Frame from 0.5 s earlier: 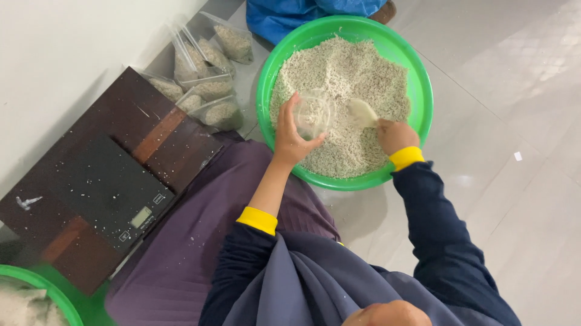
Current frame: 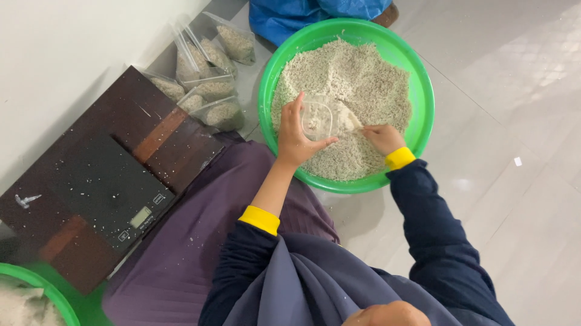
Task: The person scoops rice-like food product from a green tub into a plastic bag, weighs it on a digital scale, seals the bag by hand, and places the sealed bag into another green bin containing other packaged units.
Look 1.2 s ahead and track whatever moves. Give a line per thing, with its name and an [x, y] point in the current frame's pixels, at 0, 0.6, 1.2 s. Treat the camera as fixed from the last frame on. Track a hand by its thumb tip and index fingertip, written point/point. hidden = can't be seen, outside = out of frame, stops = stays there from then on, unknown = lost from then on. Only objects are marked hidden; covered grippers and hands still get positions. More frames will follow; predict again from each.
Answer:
white plastic rice scoop: [350, 121] [376, 91] [333, 111]
left hand: [338, 139]/[301, 92] [341, 131]/[314, 88] [330, 144]/[304, 96]
right hand: [363, 129]/[363, 126] [398, 99]/[398, 97] [355, 116]/[362, 119]

